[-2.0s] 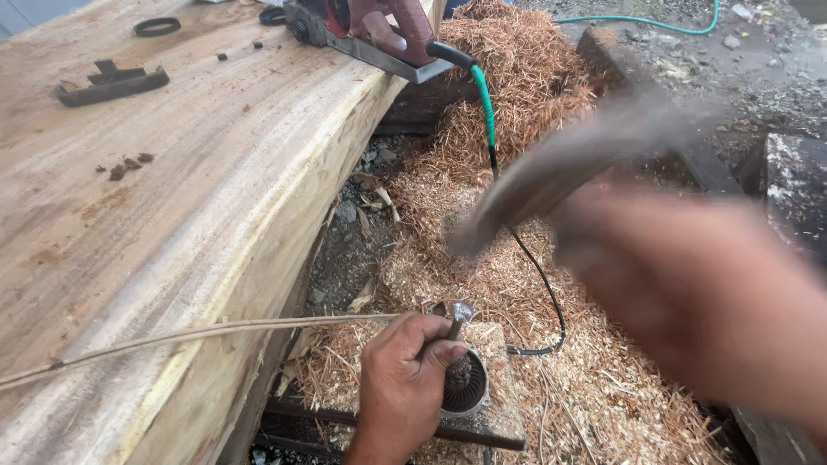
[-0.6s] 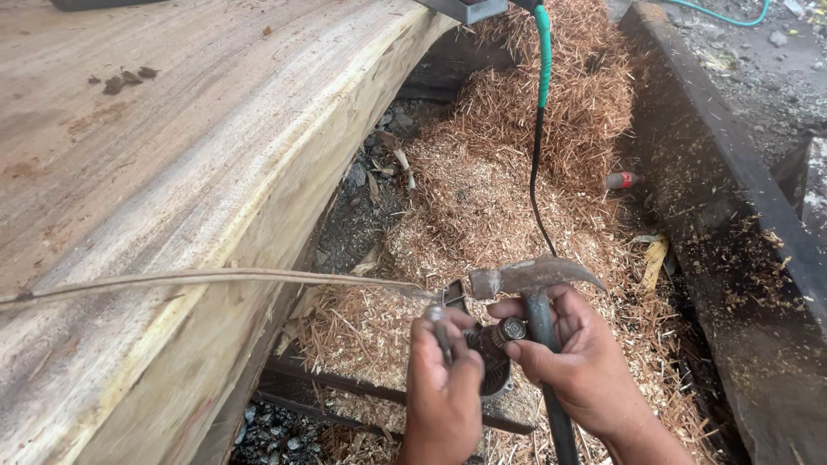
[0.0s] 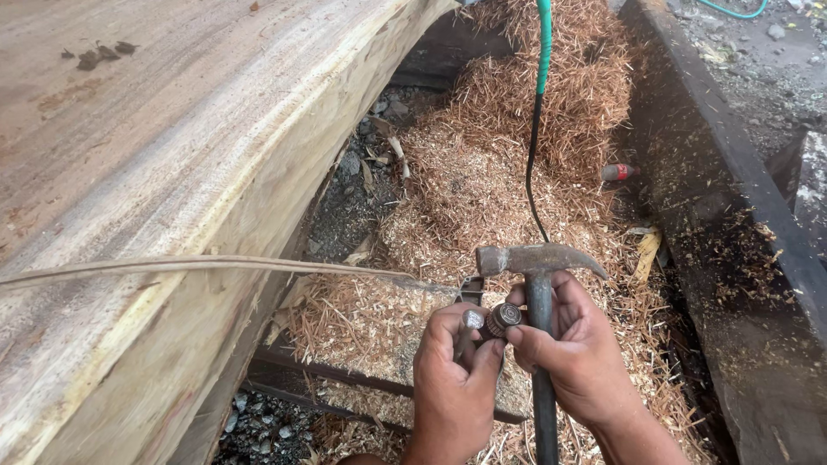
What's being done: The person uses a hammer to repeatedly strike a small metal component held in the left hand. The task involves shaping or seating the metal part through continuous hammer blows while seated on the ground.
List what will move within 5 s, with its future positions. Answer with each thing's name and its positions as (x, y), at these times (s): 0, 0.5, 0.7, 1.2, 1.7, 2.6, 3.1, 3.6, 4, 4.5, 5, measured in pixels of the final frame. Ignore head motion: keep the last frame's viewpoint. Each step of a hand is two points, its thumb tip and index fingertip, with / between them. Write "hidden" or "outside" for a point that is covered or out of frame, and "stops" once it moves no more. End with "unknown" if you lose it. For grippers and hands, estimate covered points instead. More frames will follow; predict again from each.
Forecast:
claw hammer with dark handle: (539, 297) (541, 296) (542, 296) (539, 297) (538, 298) (551, 305) (550, 314) (548, 314) (547, 312) (544, 315) (544, 324)
large steel nail punch: (469, 331) (472, 328) (473, 331) (471, 331) (467, 328) (479, 348) (480, 350) (478, 371) (478, 378) (484, 372) (482, 386)
left hand: (500, 344)/(483, 317) (500, 344)/(481, 319) (500, 345)/(479, 321) (496, 345)/(475, 317) (494, 341)/(471, 316) (497, 345)/(477, 299) (505, 343)/(473, 316) (504, 353)/(492, 319) (505, 356)/(495, 319) (512, 360)/(488, 329) (507, 366)/(498, 332)
right hand: (513, 334)/(521, 293) (512, 330)/(521, 283) (510, 329)/(522, 286) (510, 329)/(520, 285) (507, 334)/(521, 291) (509, 339)/(517, 289) (513, 344)/(523, 306) (508, 342)/(519, 306) (515, 343)/(524, 306) (512, 351)/(519, 312) (512, 360)/(516, 320)

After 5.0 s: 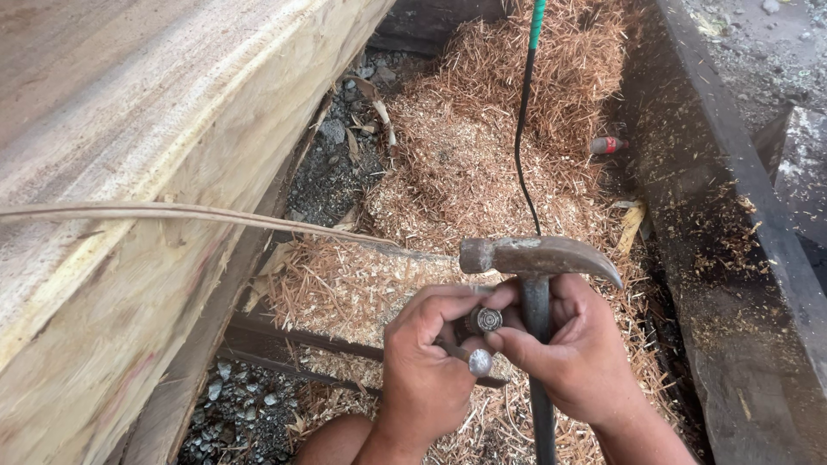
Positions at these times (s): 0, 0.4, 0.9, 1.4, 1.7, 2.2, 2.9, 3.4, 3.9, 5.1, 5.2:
claw hammer with dark handle: (535, 297) (541, 303) (531, 299) (523, 287) (518, 287) (513, 285) (515, 282) (515, 281) (529, 271) (733, 161) (709, 188)
large steel nail punch: (469, 358) (475, 359) (473, 352) (406, 274) (441, 268) (481, 258) (501, 256) (497, 256) (486, 252) (477, 250) (474, 249)
motor armature with metal housing: (481, 324) (480, 323) (474, 321) (462, 320) (466, 326) (470, 327) (468, 330) (466, 330) (465, 324) (459, 324) (458, 322)
left hand: (496, 338)/(488, 303) (495, 334)/(474, 318) (487, 337)/(475, 304) (420, 304)/(431, 277) (458, 290)/(461, 262) (490, 275)/(488, 260) (502, 276)/(493, 257) (498, 274)/(492, 255) (484, 265)/(483, 253) (475, 263)/(480, 257) (475, 261)/(482, 255)
right hand: (500, 333)/(506, 293) (503, 335)/(504, 299) (495, 332)/(498, 294) (485, 319)/(494, 283) (482, 318)/(491, 282) (476, 314)/(490, 282) (478, 310)/(489, 271) (478, 305)/(493, 275) (499, 307)/(501, 268) (689, 207)/(660, 160) (670, 230)/(643, 145)

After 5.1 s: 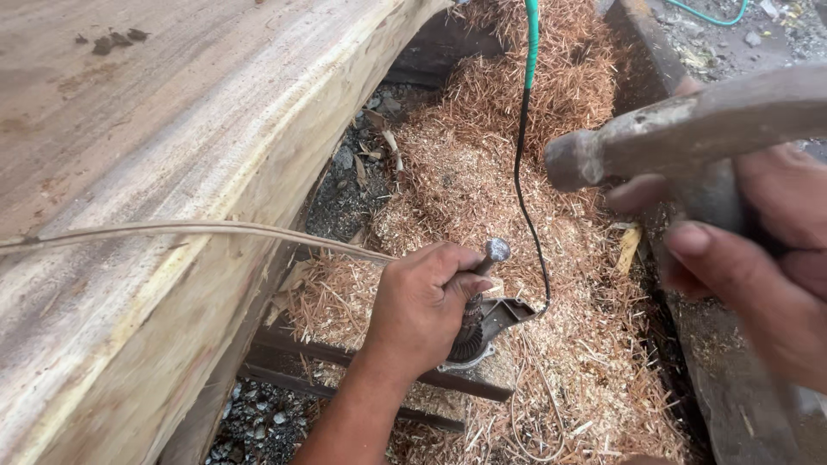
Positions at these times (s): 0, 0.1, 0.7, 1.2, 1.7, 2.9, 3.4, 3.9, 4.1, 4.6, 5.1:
claw hammer with dark handle: (704, 187) (687, 210) (622, 194) (677, 173) (531, 275) (501, 274) (502, 275) (575, 238) (668, 193) (592, 209) (595, 206)
motor armature with metal housing: (470, 331) (470, 329) (472, 332) (475, 333) (489, 326) (475, 328) (475, 329) (480, 321) stops
right hand: (670, 226)/(644, 186) (655, 246)/(630, 173) (643, 249)/(629, 212) (660, 220)/(642, 212) (495, 318)/(509, 261) (477, 316)/(487, 259) (475, 310)/(483, 252) (568, 276)/(558, 247) (660, 240)/(637, 202) (626, 266)/(598, 181) (627, 259)/(605, 190)

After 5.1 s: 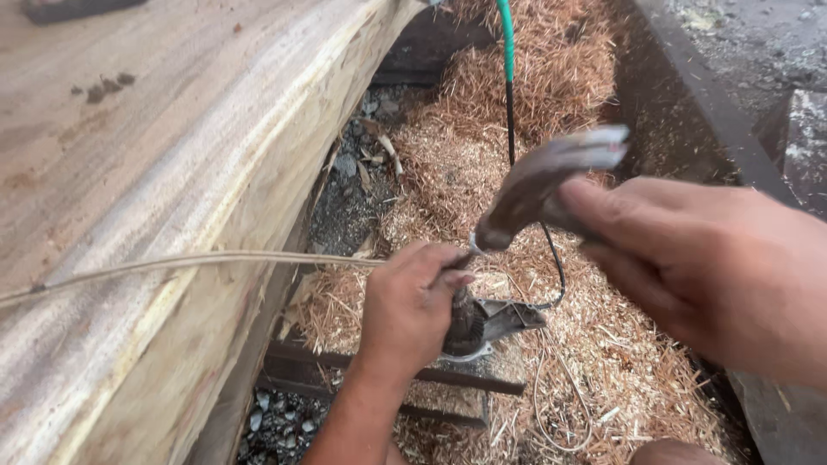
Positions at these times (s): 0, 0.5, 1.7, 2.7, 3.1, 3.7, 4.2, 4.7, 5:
claw hammer with dark handle: (558, 204) (505, 282) (538, 293) (539, 300) (538, 299) (532, 302) (528, 305) (534, 301) (537, 295)
large steel nail punch: (465, 258) (455, 257) (456, 332) (460, 337) (460, 328) (458, 343) (460, 338) (431, 332) (449, 330)
motor armature with metal housing: (464, 322) (475, 314) (506, 373) (515, 378) (521, 381) (508, 385) (505, 385) (501, 377) (505, 374)
left hand: (465, 269)/(473, 259) (469, 274)/(463, 272) (465, 343)/(482, 346) (476, 333)/(486, 322) (474, 329)/(491, 311) (476, 342)/(484, 316) (477, 339)/(487, 317) (448, 335)/(467, 327) (468, 329)/(481, 340)
right hand: (593, 253)/(567, 187) (471, 342)/(503, 287) (507, 340)/(512, 302) (510, 346)/(514, 314) (520, 342)/(504, 307) (513, 358)/(508, 311) (503, 363)/(496, 315) (494, 356)/(510, 305) (507, 337)/(512, 302)

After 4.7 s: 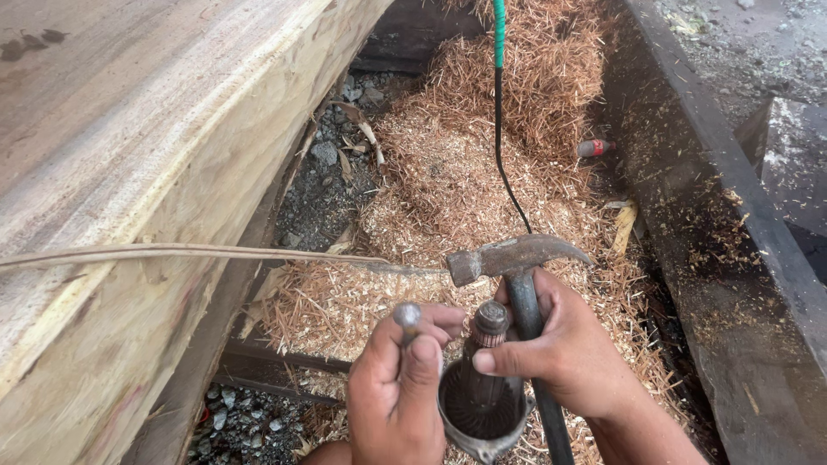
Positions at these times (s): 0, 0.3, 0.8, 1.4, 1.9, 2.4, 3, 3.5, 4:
claw hammer with dark handle: (523, 300) (527, 294) (520, 286) (557, 314) (568, 354) (578, 358) (588, 365) (590, 367) (646, 365)
large steel nail punch: (408, 332) (431, 328) (426, 328) (356, 297) (361, 322) (381, 314) (400, 313) (407, 316) (367, 311)
motor armature with metal housing: (485, 382) (489, 379) (484, 367) (417, 304) (456, 324) (463, 326) (479, 324) (485, 325) (428, 307)
left hand: (426, 336)/(448, 327) (451, 329)/(465, 341) (491, 375)/(470, 340) (410, 296)/(387, 316) (433, 331)/(386, 342) (448, 325)/(402, 344) (469, 323)/(418, 339) (477, 327)/(423, 345) (419, 301)/(391, 335)
right hand: (477, 360)/(497, 304) (493, 339)/(499, 301) (495, 330)/(491, 295) (509, 360)/(535, 322) (512, 398)/(541, 345) (534, 388)/(557, 350) (548, 383)/(569, 355) (550, 396)/(564, 361) (606, 367)/(604, 347)

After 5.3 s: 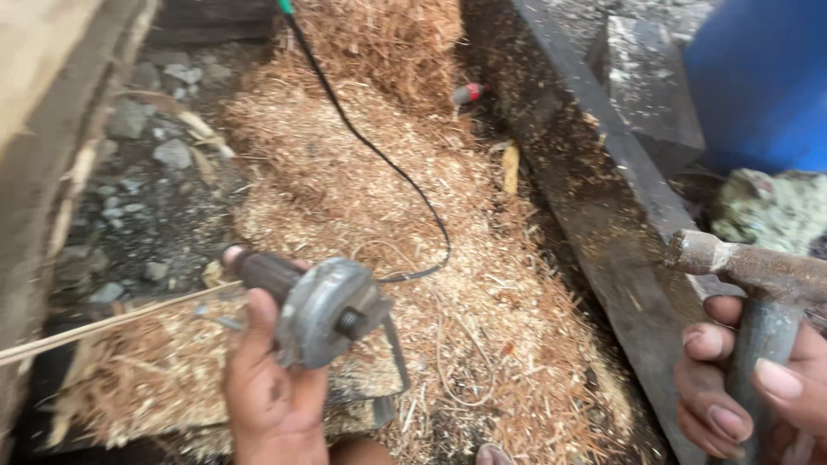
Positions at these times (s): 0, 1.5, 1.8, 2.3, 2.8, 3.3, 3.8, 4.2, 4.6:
claw hammer with dark handle: (765, 338) (552, 297) (442, 287) (375, 271) (366, 270) (372, 269) (374, 269) (380, 265) (380, 265)
large steel nail punch: (222, 320) (311, 332) (297, 338) (193, 330) (162, 250) (265, 231) (272, 231) (284, 224) (302, 225)
motor armature with metal housing: (308, 301) (351, 312) (342, 322) (324, 323) (318, 322) (331, 318) (335, 324) (344, 319) (349, 324)
left hand: (251, 297)/(280, 270) (355, 327)/(348, 290) (348, 339)/(338, 293) (244, 334)/(240, 334) (207, 274)/(229, 236) (279, 240)/(298, 231) (288, 237)/(301, 230) (301, 231)/(308, 220) (320, 237)/(321, 224)
right hand: (770, 371)/(728, 321) (524, 325)/(525, 295) (398, 337)/(421, 282) (326, 312)/(355, 265) (318, 314)/(347, 269) (324, 307)/(348, 262) (324, 306)/(346, 258) (333, 298)/(356, 257) (336, 295)/(357, 259)

